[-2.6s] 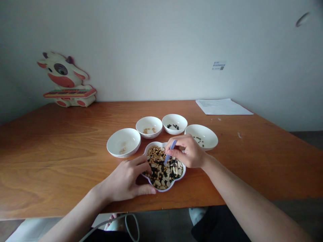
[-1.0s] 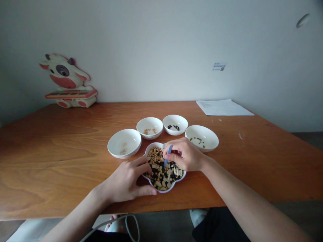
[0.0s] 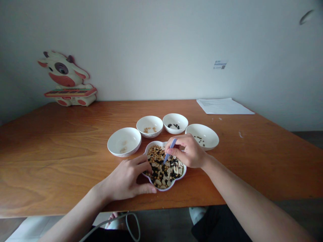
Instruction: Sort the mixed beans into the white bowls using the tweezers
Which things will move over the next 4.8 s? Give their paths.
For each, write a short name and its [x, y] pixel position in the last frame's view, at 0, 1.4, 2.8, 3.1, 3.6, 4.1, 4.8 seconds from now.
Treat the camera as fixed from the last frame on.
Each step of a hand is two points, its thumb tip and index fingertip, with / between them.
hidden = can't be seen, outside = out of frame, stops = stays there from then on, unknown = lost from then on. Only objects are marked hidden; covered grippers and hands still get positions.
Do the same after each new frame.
light purple tweezers: [170, 151] [168, 154] [169, 153] [168, 154] [168, 153] [170, 151] [168, 144]
right hand: [167, 150]/[167, 155] [164, 154]/[166, 159] [165, 153]/[166, 158] [164, 155]/[166, 160] [165, 153]/[166, 157] [166, 151]/[167, 156] [166, 144]/[165, 149]

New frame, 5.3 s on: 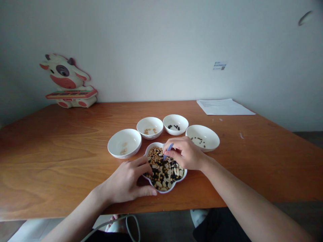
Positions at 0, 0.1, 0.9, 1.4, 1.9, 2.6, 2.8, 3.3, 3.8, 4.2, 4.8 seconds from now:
light purple tweezers: [168, 151] [170, 149] [168, 155] [169, 155] [169, 155] [168, 155] [168, 155] [183, 137] [208, 125] [199, 127] [172, 156]
right hand: [166, 152]/[166, 157] [167, 149]/[166, 154] [165, 156]/[166, 160] [165, 155]/[166, 160] [165, 156]/[167, 161] [163, 155]/[165, 161] [164, 155]/[166, 161] [180, 135]/[179, 140] [207, 124]/[205, 128] [197, 126]/[196, 129] [168, 161]/[168, 163]

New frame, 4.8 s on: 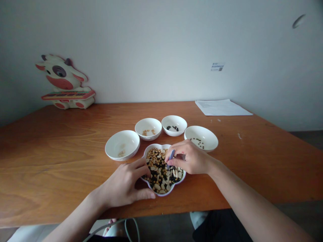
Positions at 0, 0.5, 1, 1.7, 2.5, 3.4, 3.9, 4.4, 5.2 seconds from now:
light purple tweezers: [171, 158] [169, 160] [180, 153] [170, 156] [171, 158] [171, 158] [176, 159] [168, 159] [180, 142]
left hand: [158, 196]/[150, 182] [157, 196]/[150, 182] [157, 196]/[149, 182] [157, 196]/[150, 183] [158, 195]/[150, 183] [158, 194]/[150, 182] [157, 194]/[151, 182] [158, 195]/[151, 183] [186, 217]/[174, 179]
right hand: [166, 163]/[166, 165] [166, 163]/[164, 164] [175, 156]/[176, 160] [170, 157]/[170, 162] [169, 159]/[170, 163] [169, 159]/[170, 163] [172, 161]/[175, 165] [164, 163]/[162, 165] [177, 142]/[176, 147]

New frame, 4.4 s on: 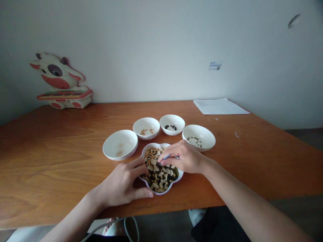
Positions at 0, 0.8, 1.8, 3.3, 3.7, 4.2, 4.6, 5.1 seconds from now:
light purple tweezers: [166, 158] [177, 141] [179, 141] [173, 148] [172, 150] [164, 160] [168, 157] [168, 156]
left hand: [156, 193]/[149, 182] [183, 214]/[172, 177] [179, 212]/[165, 186] [180, 208]/[174, 180] [164, 202]/[158, 178] [163, 199]/[161, 171] [162, 202]/[160, 173] [152, 191]/[148, 182]
right hand: [162, 162]/[159, 164] [175, 141]/[174, 146] [176, 140]/[177, 146] [170, 150]/[169, 153] [167, 154]/[168, 159] [162, 162]/[161, 164] [165, 158]/[165, 162] [164, 161]/[163, 164]

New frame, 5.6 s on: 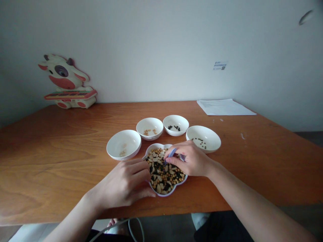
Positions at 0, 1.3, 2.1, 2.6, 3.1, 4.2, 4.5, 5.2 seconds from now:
light purple tweezers: [170, 156] [169, 157] [209, 122] [201, 126] [179, 143] [169, 158] stops
right hand: [166, 159]/[165, 161] [165, 160]/[164, 163] [203, 122]/[200, 124] [198, 126]/[197, 129] [175, 145]/[174, 148] [165, 162]/[166, 164] stops

